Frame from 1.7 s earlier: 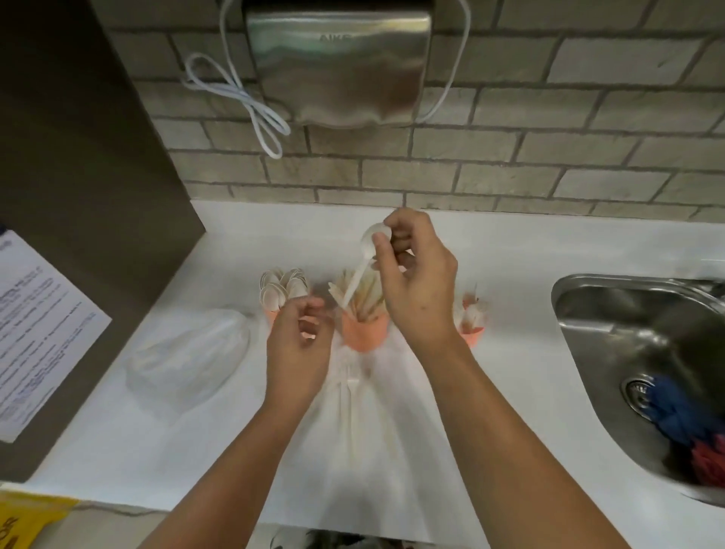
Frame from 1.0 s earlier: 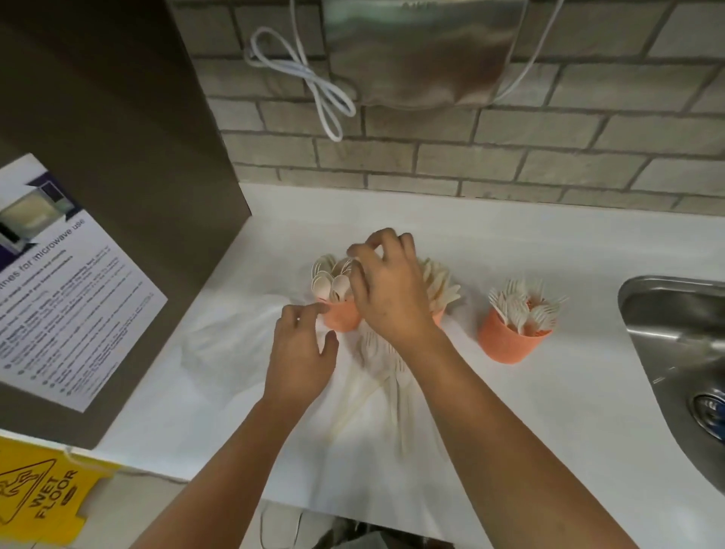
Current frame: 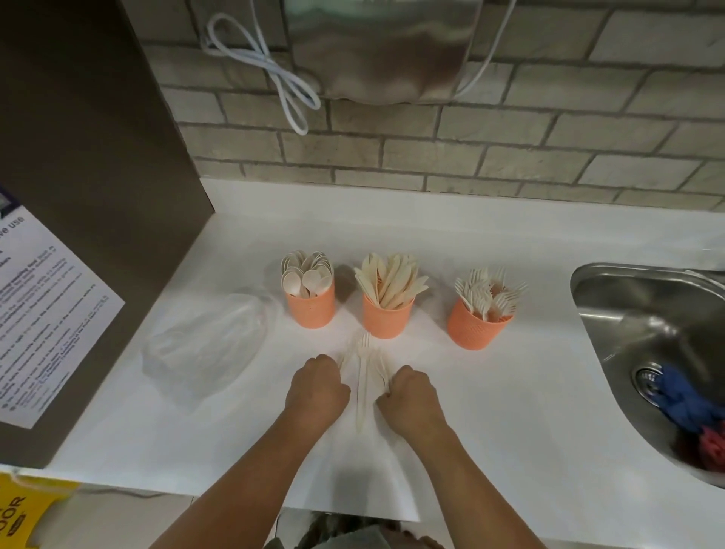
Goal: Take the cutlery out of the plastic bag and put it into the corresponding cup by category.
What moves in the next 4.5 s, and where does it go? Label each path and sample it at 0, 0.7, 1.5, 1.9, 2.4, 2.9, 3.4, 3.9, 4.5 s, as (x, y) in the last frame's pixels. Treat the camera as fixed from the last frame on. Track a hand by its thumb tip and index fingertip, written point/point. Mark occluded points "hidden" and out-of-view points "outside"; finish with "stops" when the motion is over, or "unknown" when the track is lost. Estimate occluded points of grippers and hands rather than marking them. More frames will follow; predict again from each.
bunch of white plastic cutlery: (362, 374) (368, 367) (337, 365) (333, 364) (338, 367) (340, 365) (349, 363) (372, 331) (386, 316)
small bunch of white plastic cutlery: (383, 371) (404, 369) (388, 377) (413, 365) (412, 372) (420, 373) (412, 356) (389, 325) hidden
left hand: (337, 385)/(329, 383) (371, 373)/(344, 379) (329, 377)/(321, 387) (324, 370)/(319, 391) (342, 389)/(328, 396) (338, 387)/(328, 396) (363, 377)/(354, 399) (410, 337)/(407, 353) (424, 305)/(431, 323)
right hand: (389, 399)/(396, 394) (402, 388)/(420, 380) (411, 431)/(413, 407) (418, 378)/(426, 378) (411, 388)/(416, 406) (423, 400)/(427, 416) (417, 393)/(417, 407) (415, 336)/(393, 362) (430, 347)/(397, 340)

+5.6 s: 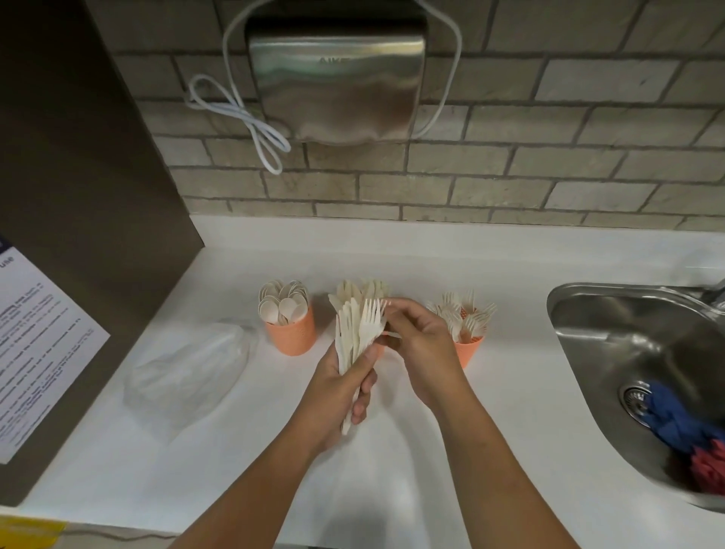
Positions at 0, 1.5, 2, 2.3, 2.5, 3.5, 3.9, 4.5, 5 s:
bunch of white plastic cutlery: (355, 340) (407, 340) (412, 342) (410, 341) (398, 341) (343, 343) (367, 348) (407, 348) (409, 346)
white plastic fork: (365, 337) (433, 327) (520, 262) (479, 308) hidden hidden hidden hidden hidden
white plastic fork: hidden (398, 345) (402, 353) (399, 351) (389, 350) (337, 346) (366, 344) (506, 256) (456, 314)
white plastic knife: hidden hidden (433, 337) (439, 341) (428, 336) (368, 299) hidden hidden hidden
left hand: (377, 343)/(377, 344) (426, 341)/(427, 328) (430, 349)/(429, 339) (443, 352)/(428, 351) (428, 348)/(419, 350) (343, 357)/(354, 345) (373, 352)/(376, 351) (410, 358)/(414, 359) (407, 351)/(416, 348)
right hand: (388, 311)/(375, 308) (431, 307)/(436, 308) (554, 246)/(555, 227) (489, 287)/(477, 280) (481, 295)/(473, 287) (378, 289)/(365, 278) (376, 310)/(372, 312) (556, 230)/(545, 219) (473, 303)/(460, 300)

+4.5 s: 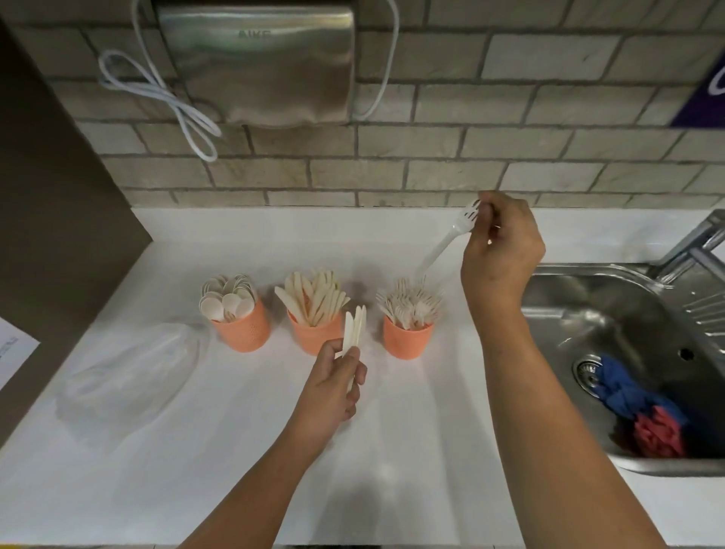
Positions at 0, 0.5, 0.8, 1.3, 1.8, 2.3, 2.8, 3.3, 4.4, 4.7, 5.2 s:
bunch of white plastic cutlery: (352, 340) (353, 337) (354, 331) (327, 334) (283, 329) (287, 306) (271, 297) (279, 295) (284, 307) hidden hidden
white plastic fork: (446, 241) (405, 301) hidden hidden hidden hidden hidden hidden hidden hidden hidden
white plastic knife: hidden (359, 348) (360, 340) (350, 318) (313, 284) hidden hidden hidden hidden hidden hidden
white plastic knife: hidden hidden hidden hidden hidden (292, 306) (314, 269) (306, 281) hidden hidden hidden
white plastic knife: hidden hidden hidden hidden hidden hidden hidden hidden (288, 302) (306, 270) (311, 294)
white plastic knife: hidden hidden hidden hidden hidden hidden hidden hidden (282, 302) (277, 282) (299, 296)
left hand: (355, 349)/(359, 350) (351, 342)/(361, 339) (352, 332)/(363, 332) (327, 335)/(336, 340) (284, 328)/(295, 347) (297, 298)/(306, 309) (273, 300)/(291, 308) (278, 296)/(292, 307) (288, 292)/(296, 299) (287, 266)/(272, 237) (302, 273)/(308, 263)
right hand: (492, 213)/(482, 201) (421, 289)/(409, 287) (402, 284)/(387, 268) (363, 282)/(365, 283) (317, 259)/(312, 242) (301, 290)/(299, 286) (331, 244)/(334, 225) (309, 266)/(307, 259) (294, 270)/(291, 268) (328, 233)/(323, 211) (323, 281)/(307, 274)

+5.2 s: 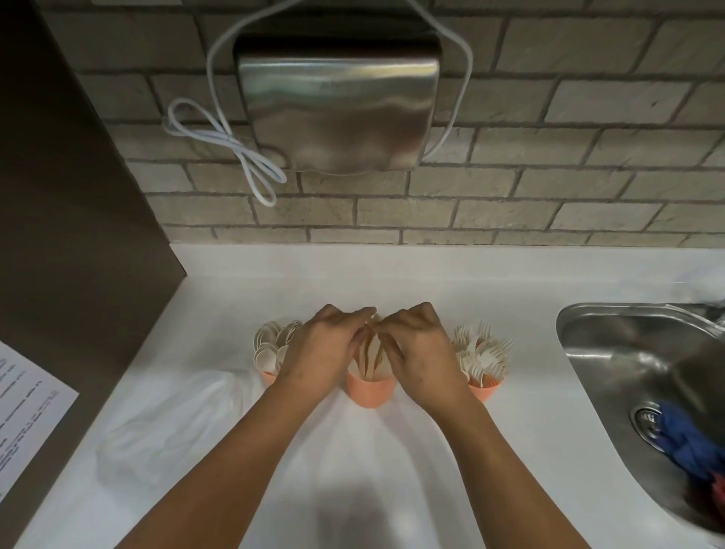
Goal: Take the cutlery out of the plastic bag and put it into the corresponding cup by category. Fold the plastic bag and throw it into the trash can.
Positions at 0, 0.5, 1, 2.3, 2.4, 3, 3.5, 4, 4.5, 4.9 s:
translucent plastic bag: (170, 436) (170, 436) (170, 436) (170, 436) (170, 436) (227, 492) (314, 491) outside outside (404, 490)
left hand: (368, 327)/(369, 313) (388, 399)/(379, 325) (391, 391)/(389, 324) (126, 511)/(143, 442) (129, 510)/(152, 441) outside/(216, 544) outside/(341, 528) outside outside/(307, 479) (344, 542)/(359, 493)
right hand: (389, 334)/(372, 327) (418, 355)/(407, 337) (396, 413)/(395, 382) (305, 509)/(286, 510) (296, 513)/(277, 515) outside/(242, 498) outside/(337, 524) outside outside outside/(456, 455)

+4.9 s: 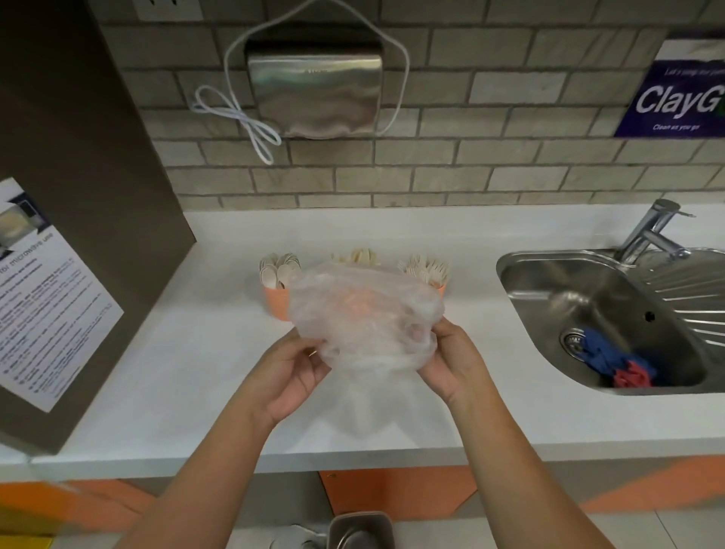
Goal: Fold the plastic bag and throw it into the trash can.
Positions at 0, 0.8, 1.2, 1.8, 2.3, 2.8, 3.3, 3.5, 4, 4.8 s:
translucent plastic bag: (365, 320) (350, 357) (355, 361) (362, 376) (389, 416) (365, 273) (374, 227) (369, 363) (370, 384) (369, 417)
left hand: (326, 339)/(335, 317) (262, 293)/(291, 297) (267, 295)/(310, 297) (306, 330)/(315, 345) (323, 384)/(316, 401) (283, 332)/(286, 302) (258, 272)/(251, 281) (311, 420)/(303, 426) (303, 407)/(292, 386) (322, 459)/(295, 431)
right hand: (407, 319)/(395, 293) (398, 316)/(399, 322) (422, 307)/(419, 312) (418, 305)/(409, 333) (435, 376)/(451, 406) (440, 343)/(446, 342) (486, 267)/(492, 257) (451, 379)/(448, 388) (449, 373)/(453, 364) (440, 437)/(435, 423)

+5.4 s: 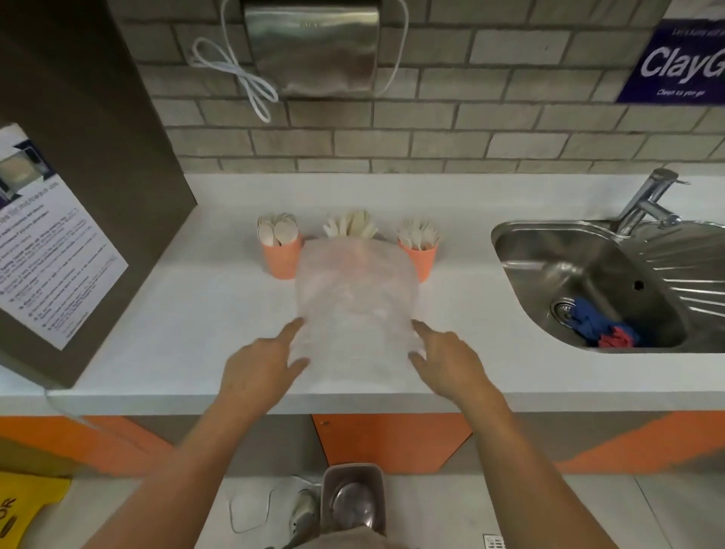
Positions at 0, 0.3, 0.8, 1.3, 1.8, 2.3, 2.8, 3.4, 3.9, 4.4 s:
translucent plastic bag: (356, 308) (350, 337) (339, 343) (344, 346) (345, 341) (351, 344) (354, 332) (360, 319) (357, 339) (359, 338)
left hand: (308, 353)/(300, 312) (310, 397)/(286, 346) (348, 312)/(339, 275) (346, 337)/(337, 305) (310, 334)/(285, 331) (308, 316)/(308, 323) (298, 307)/(307, 298) (339, 293)/(336, 266) (359, 334)/(360, 308) (346, 332)/(337, 302)
right hand: (414, 349)/(410, 315) (403, 376)/(421, 340) (353, 306)/(363, 279) (356, 326)/(367, 299) (391, 339)/(405, 329) (400, 326)/(395, 325) (421, 321)/(403, 313) (392, 289)/(403, 268) (362, 335)/(377, 309) (376, 330)/(396, 306)

